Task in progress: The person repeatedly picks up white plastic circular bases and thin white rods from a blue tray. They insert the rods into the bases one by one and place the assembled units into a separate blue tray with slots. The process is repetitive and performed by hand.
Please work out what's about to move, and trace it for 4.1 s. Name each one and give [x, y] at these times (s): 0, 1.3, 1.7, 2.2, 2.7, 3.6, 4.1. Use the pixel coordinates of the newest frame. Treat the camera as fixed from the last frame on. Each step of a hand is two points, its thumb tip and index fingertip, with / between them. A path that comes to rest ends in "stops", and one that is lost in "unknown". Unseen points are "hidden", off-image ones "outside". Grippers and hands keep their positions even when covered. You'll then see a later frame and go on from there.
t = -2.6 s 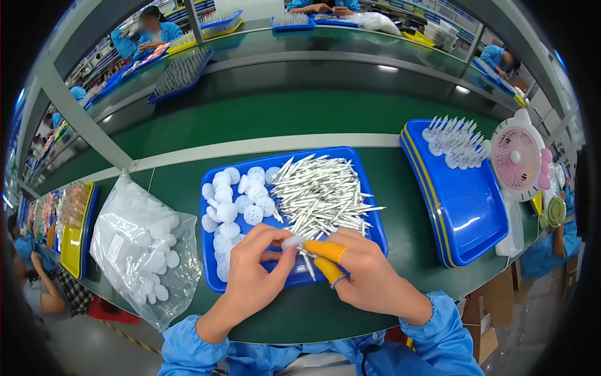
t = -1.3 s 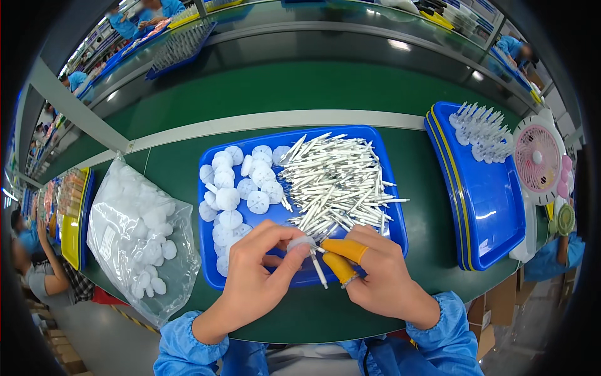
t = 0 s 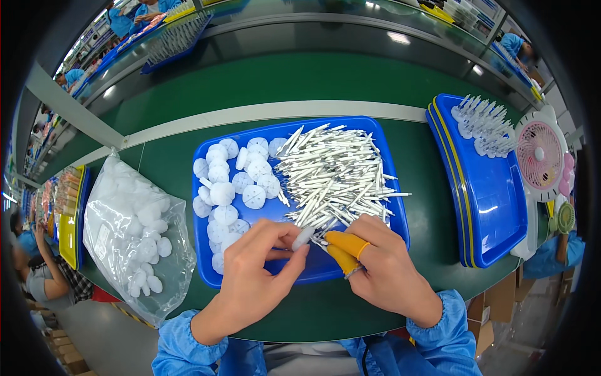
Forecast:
white round plastic base: [302, 238] [244, 202] [297, 240] [295, 237] [298, 240] [279, 225] [268, 215]
thin white rod: [320, 245] [268, 223] [313, 268] [316, 258] [317, 257] [294, 251] [284, 246]
thin white rod: [321, 241] [272, 217] [319, 268] hidden hidden hidden hidden
thin white rod: hidden [304, 279] [311, 248] [315, 243] [311, 244] [302, 246] [292, 239]
thin white rod: hidden hidden hidden hidden hidden [331, 235] [332, 256]
left hand: [302, 250]/[300, 234] [245, 211]/[241, 205] [296, 249]/[299, 232] [296, 247]/[286, 238] [300, 251]/[290, 242] [274, 236]/[274, 226] [266, 226]/[262, 218]
right hand: [347, 260]/[330, 239] [333, 287]/[316, 272] [344, 268]/[317, 248] [343, 275]/[330, 250] [339, 271]/[326, 247] [352, 245]/[345, 238] [350, 276]/[334, 252]

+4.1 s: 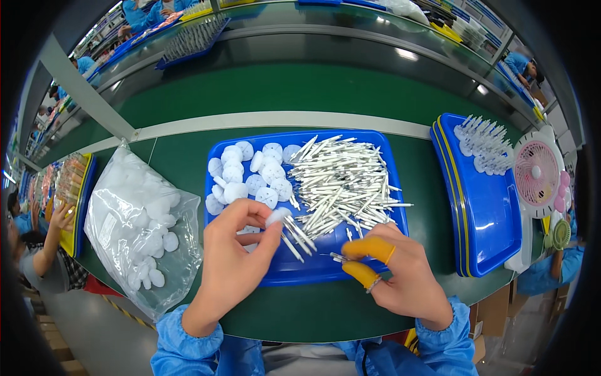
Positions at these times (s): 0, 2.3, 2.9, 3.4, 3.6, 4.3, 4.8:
white round plastic base: [278, 217] [309, 243] [312, 242] [316, 247] [317, 249] [319, 251] [321, 253]
left hand: [275, 227]/[272, 219] [313, 263]/[306, 223] [312, 262]/[306, 222] [316, 268]/[308, 225] [319, 270]/[310, 227] [320, 271]/[312, 228] [322, 273]/[318, 229]
right hand: [354, 278]/[340, 253] [349, 279]/[329, 248] [349, 287]/[329, 259] [355, 281]/[333, 250] [353, 275]/[334, 247] [354, 279]/[337, 257] [355, 274]/[334, 249]

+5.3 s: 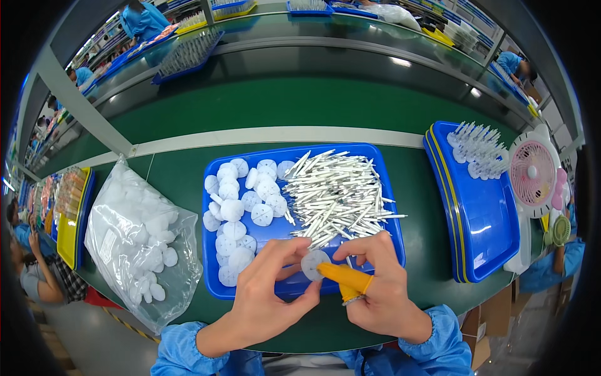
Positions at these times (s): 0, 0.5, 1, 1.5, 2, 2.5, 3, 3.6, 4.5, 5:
white round plastic base: [316, 265] [313, 262] [314, 262] [313, 259] [376, 258] [462, 174] stops
white round plastic base: [262, 214] [262, 214] [262, 214] [262, 214] [262, 214] [262, 214] [262, 214] [263, 214] [308, 258] [306, 255]
thin white rod: hidden hidden hidden hidden hidden hidden hidden [355, 247] [322, 261] [321, 265]
left hand: [318, 285]/[310, 241] [316, 281]/[308, 236] [317, 281]/[310, 236] [315, 279]/[306, 234] [313, 289]/[308, 240] [310, 283]/[312, 257] [289, 256]/[289, 240] [259, 223]/[255, 202] [311, 264]/[311, 253] [305, 264]/[307, 247]
right hand: [351, 291]/[327, 267] [347, 294]/[324, 271] [348, 294]/[328, 271] [348, 298]/[327, 273] [389, 262]/[394, 243] [473, 174]/[472, 173] [469, 200]/[472, 183] [362, 264]/[363, 252] [345, 295]/[338, 273] [343, 290]/[330, 265]

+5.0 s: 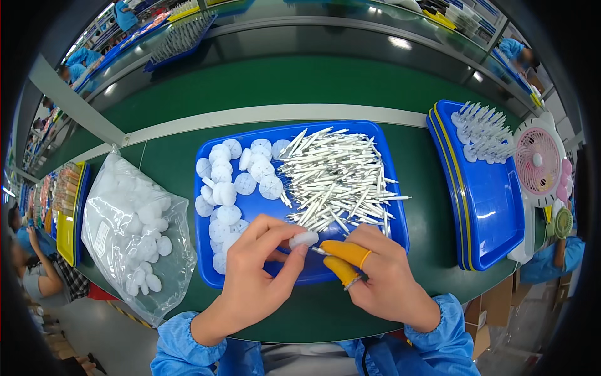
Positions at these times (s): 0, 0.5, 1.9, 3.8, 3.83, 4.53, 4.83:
white round plastic base: [303, 241] [305, 247] [319, 244] [296, 235] [297, 235] [308, 242] [315, 245]
thin white rod: [319, 251] [315, 252] [341, 262] [317, 253] [318, 254] [324, 267] [320, 264]
thin white rod: hidden hidden hidden [355, 237] [356, 237] [326, 246] hidden
left hand: [303, 250]/[304, 232] [306, 257]/[303, 244] [326, 247]/[325, 238] [298, 248]/[297, 235] [295, 245]/[295, 233] [307, 253]/[307, 241] [317, 258]/[309, 245]
right hand: [343, 277]/[330, 250] [336, 282]/[328, 260] [350, 261]/[334, 249] [368, 257]/[357, 241] [377, 252]/[366, 237] [352, 274]/[338, 253] [346, 269]/[330, 249]

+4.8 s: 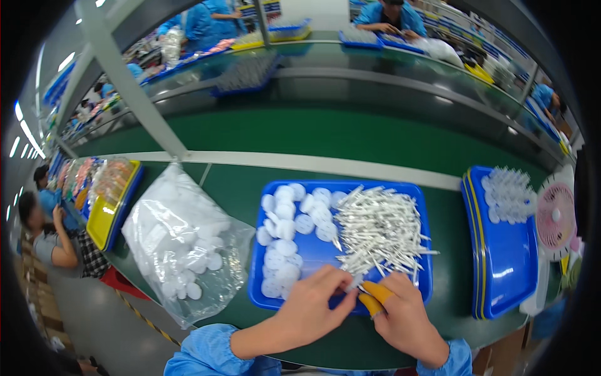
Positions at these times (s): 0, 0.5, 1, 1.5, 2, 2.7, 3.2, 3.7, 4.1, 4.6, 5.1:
white round plastic base: [354, 283] [353, 287] [335, 267] [339, 270] [349, 284] [347, 280] [346, 282] [346, 284] [350, 281] [353, 284] [355, 288]
thin white rod: [354, 299] [350, 295] [345, 290] [342, 297] [348, 310] [348, 307] hidden hidden hidden hidden hidden
left hand: [352, 294]/[348, 282] [352, 298]/[352, 285] [334, 275]/[336, 264] [338, 277]/[337, 271] [349, 290]/[348, 280] [343, 286]/[347, 278] [343, 290]/[343, 282] [343, 296]/[342, 279] [352, 299]/[352, 264] [353, 303]/[353, 264] [355, 306]/[356, 269]
right hand: [375, 307]/[365, 288] [367, 306]/[360, 290] [417, 291]/[406, 274] [407, 295]/[399, 281] [379, 317]/[373, 299] [380, 311]/[365, 289] [364, 312]/[355, 292] [364, 306]/[354, 287] [379, 316]/[369, 288] [377, 322]/[365, 295] [382, 318]/[368, 293]

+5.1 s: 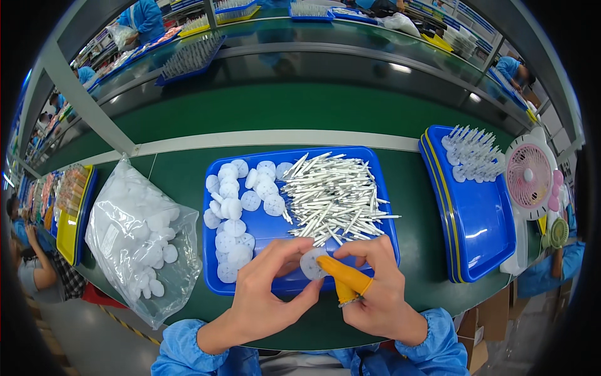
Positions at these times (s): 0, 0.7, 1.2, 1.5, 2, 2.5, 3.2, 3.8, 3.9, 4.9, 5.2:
white round plastic base: [315, 263] [317, 265] [321, 267] [319, 265] [318, 264] [320, 268] [316, 259] hidden hidden [490, 191] [496, 186]
left hand: [318, 283]/[312, 242] [319, 284]/[314, 242] [321, 285]/[317, 242] [320, 284]/[316, 241] [318, 284]/[313, 239] [322, 285]/[317, 242] [320, 283]/[308, 231] [270, 228]/[265, 205] [265, 226]/[260, 203] [240, 181]/[243, 174] [231, 194]/[232, 183]
right hand: [350, 293]/[329, 267] [352, 293]/[330, 266] [354, 286]/[329, 265] [353, 290]/[332, 268] [350, 295]/[331, 276] [352, 284]/[331, 260] [356, 278]/[347, 260] [335, 274]/[331, 260] [335, 274]/[330, 260] [501, 186]/[501, 179] [503, 187]/[505, 179]

